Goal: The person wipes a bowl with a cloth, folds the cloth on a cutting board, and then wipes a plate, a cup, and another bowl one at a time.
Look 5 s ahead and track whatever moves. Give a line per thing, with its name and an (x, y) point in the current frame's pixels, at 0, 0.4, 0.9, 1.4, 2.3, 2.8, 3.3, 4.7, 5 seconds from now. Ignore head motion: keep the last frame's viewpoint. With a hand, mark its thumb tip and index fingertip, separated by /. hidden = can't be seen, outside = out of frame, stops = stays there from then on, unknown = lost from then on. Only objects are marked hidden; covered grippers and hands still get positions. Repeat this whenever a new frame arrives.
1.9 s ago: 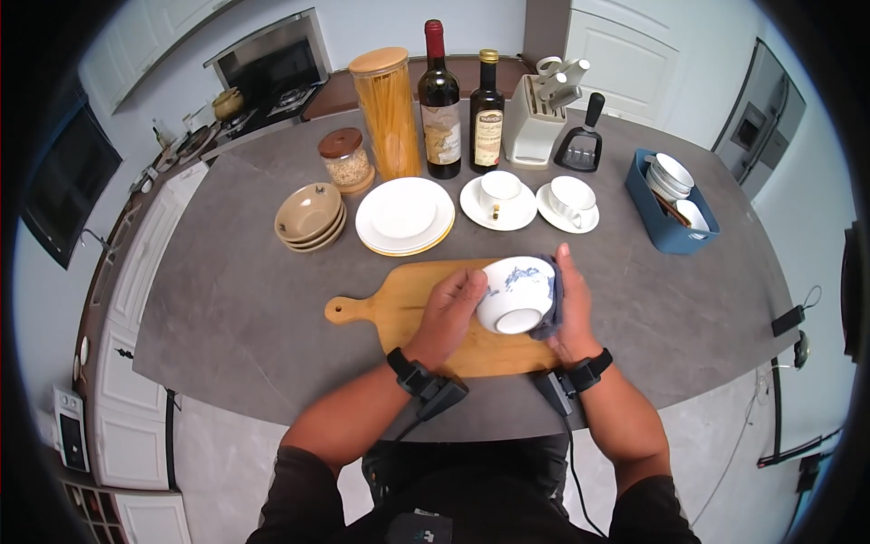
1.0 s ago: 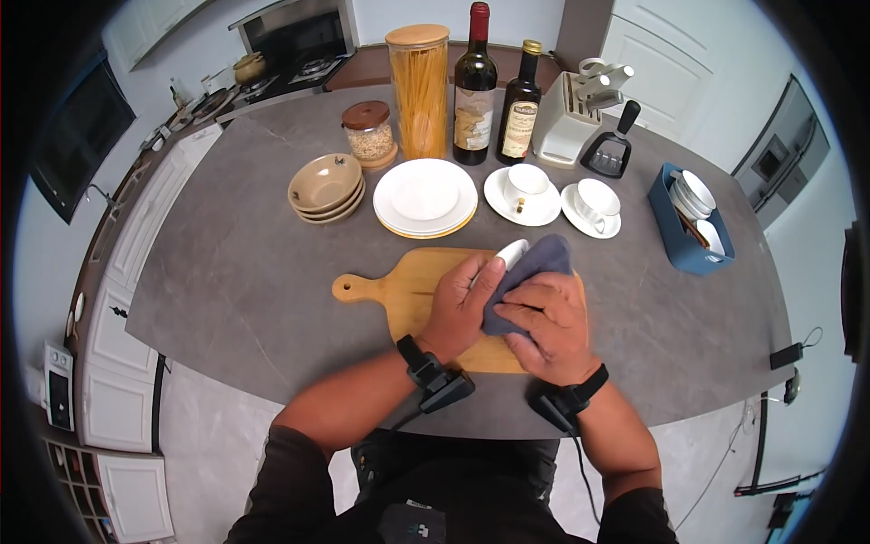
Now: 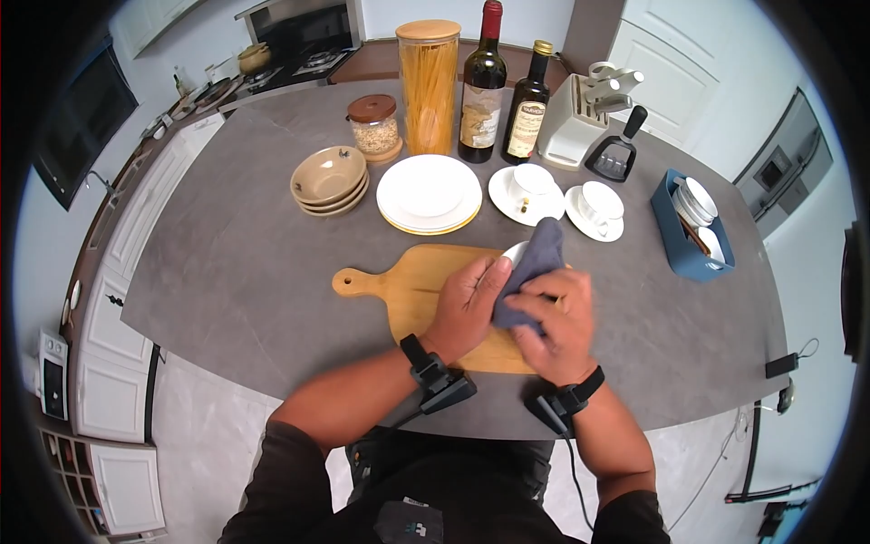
white bowl with blue pattern: (513, 267) (516, 281) (517, 281) (509, 277) (521, 290) (510, 298) (524, 290) (517, 300) (517, 300)
dark gray-blue cloth: (533, 269) (542, 285) (548, 287) (547, 283) (551, 296) (539, 276) (554, 290) stops
left hand: (502, 260)/(500, 289) (503, 260)/(502, 288) (498, 254)/(506, 281) (485, 246)/(494, 280) (499, 264)/(502, 297) (503, 266)/(506, 295) (505, 270)/(502, 295) (497, 255)/(492, 290) (496, 255)/(494, 290)
right hand: (523, 316)/(522, 292) (541, 293)/(545, 273) (552, 270)/(550, 258) (530, 286)/(544, 255) (549, 289)/(550, 270) (534, 306)/(532, 280) (557, 266)/(551, 261) (549, 279)/(545, 265) (550, 280)/(545, 267)

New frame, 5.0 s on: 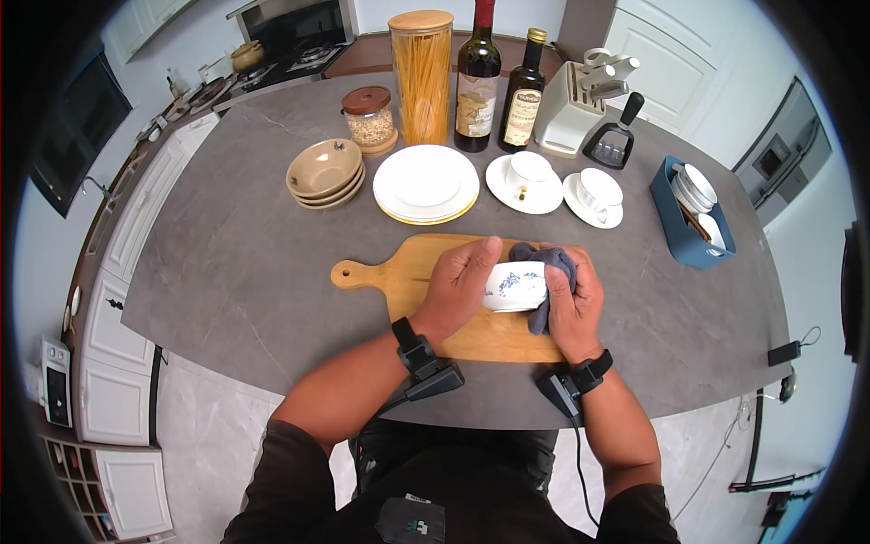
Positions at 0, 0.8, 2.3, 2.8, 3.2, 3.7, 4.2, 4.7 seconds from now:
white bowl with blue pattern: (517, 287) (507, 290) (506, 275) (502, 270) (500, 270) (510, 277) (508, 291) (509, 286)
dark gray-blue cloth: (549, 275) (544, 284) (538, 272) (532, 272) (528, 278) (546, 286) (539, 278) (544, 276)
left hand: (494, 241)/(493, 277) (491, 237)/(482, 273) (499, 246)/(493, 275) (496, 243)/(499, 270) (496, 244)/(495, 268) (495, 247)/(491, 271) (513, 265)/(491, 285) (496, 242)/(486, 276)
right hand: (549, 266)/(544, 253) (540, 277)/(537, 267) (528, 292)/(531, 262) (523, 295)/(524, 266) (522, 296)/(523, 269) (546, 261)/(538, 247) (532, 286)/(532, 258) (539, 287)/(545, 256)

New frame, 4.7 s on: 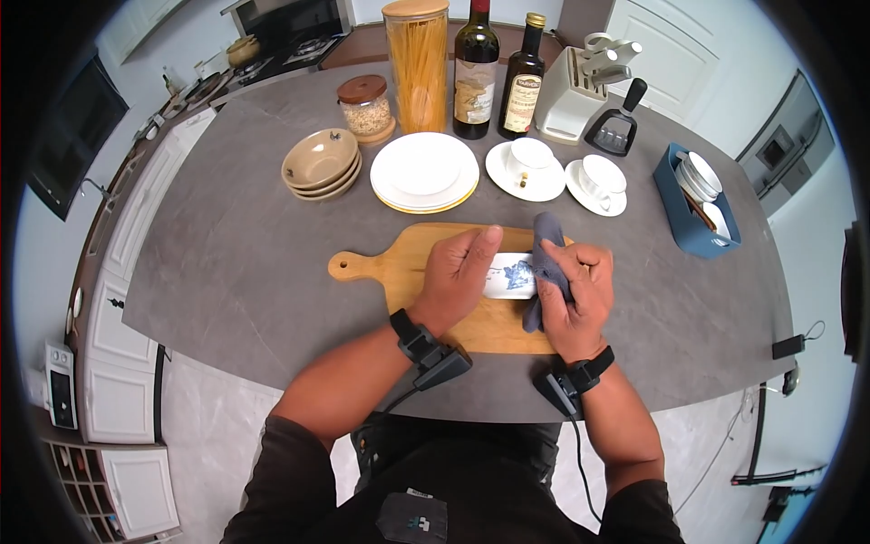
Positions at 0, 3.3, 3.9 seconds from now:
dark gray-blue cloth: (546, 265) (537, 282) (539, 283)
right hand: (541, 277)/(547, 244) (532, 290)/(539, 279) (534, 289)/(540, 280)

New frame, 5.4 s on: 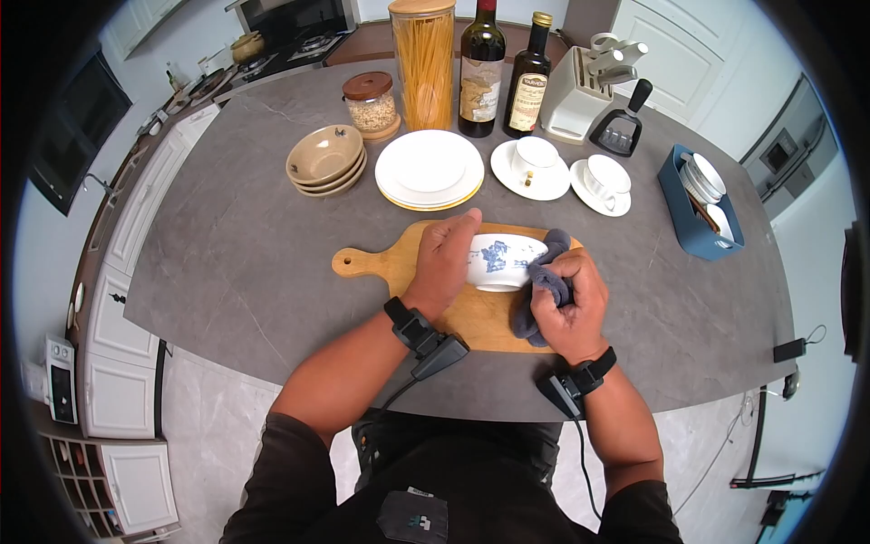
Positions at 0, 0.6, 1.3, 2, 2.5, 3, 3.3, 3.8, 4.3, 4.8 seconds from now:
left hand: (471, 213)/(476, 246) (473, 214)/(476, 247) (472, 213)/(466, 251) (474, 214)/(463, 253) (481, 222)/(468, 257) stops

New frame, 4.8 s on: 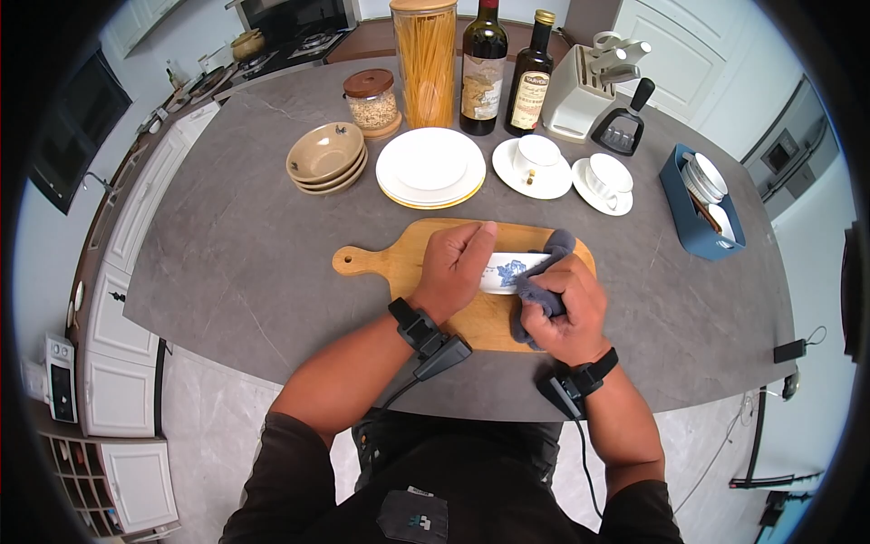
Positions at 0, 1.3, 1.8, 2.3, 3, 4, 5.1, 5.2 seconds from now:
white bowl with blue pattern: (510, 272) (504, 254) (498, 243) (506, 253) (511, 260) (513, 261) (502, 253) (503, 258)
dark gray-blue cloth: (538, 286) (539, 273) (536, 276) (535, 283) (541, 283) (546, 283) (531, 248) (534, 248)
left hand: (490, 225)/(476, 260) (467, 206)/(466, 247) (451, 197)/(464, 237) (462, 204)/(464, 247) (480, 215)/(471, 255) (482, 217)/(476, 257) (485, 216)/(483, 252) (488, 219)/(486, 255)
right hand: (536, 290)/(540, 285) (537, 275)/(545, 256) (532, 279)/(539, 263) (545, 263)/(553, 254) (545, 261)/(552, 252) (551, 252)/(553, 242) (515, 292)/(514, 264) (519, 284)/(518, 257)

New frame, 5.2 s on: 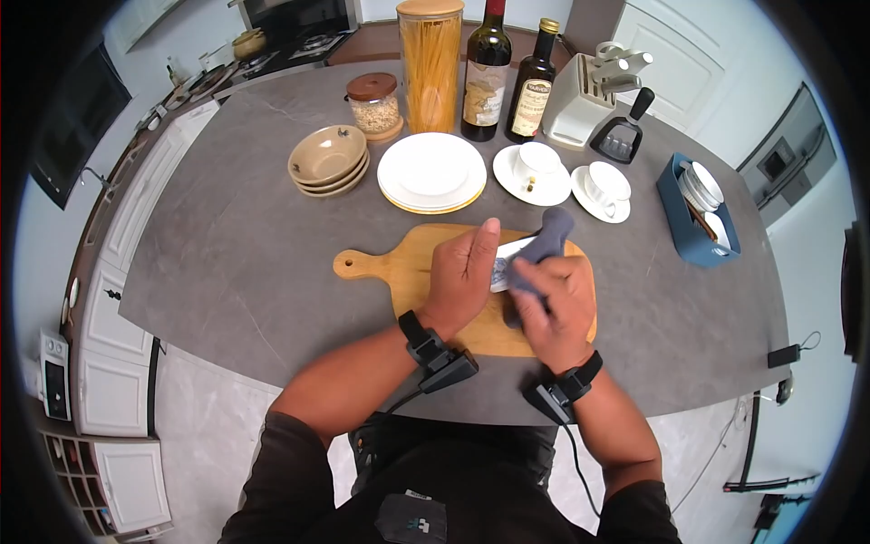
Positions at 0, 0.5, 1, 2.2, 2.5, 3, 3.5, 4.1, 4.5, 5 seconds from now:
white bowl with blue pattern: (506, 264) (509, 271) (503, 265) (518, 265) (511, 264) (514, 264) (512, 263) (508, 274) (523, 275) (505, 277)
dark gray-blue cloth: (537, 254) (543, 244) (539, 243) (550, 270) (543, 256) (549, 261) (549, 276) (577, 267) (558, 264) (543, 259)
right hand: (521, 289)/(522, 264) (525, 286)/(529, 263) (519, 300)/(515, 277) (546, 269)/(555, 254) (533, 279)/(541, 263) (547, 264)/(553, 254) (562, 257)/(561, 252) (558, 282)/(574, 256) (541, 288)/(550, 258) (518, 298)/(518, 275)

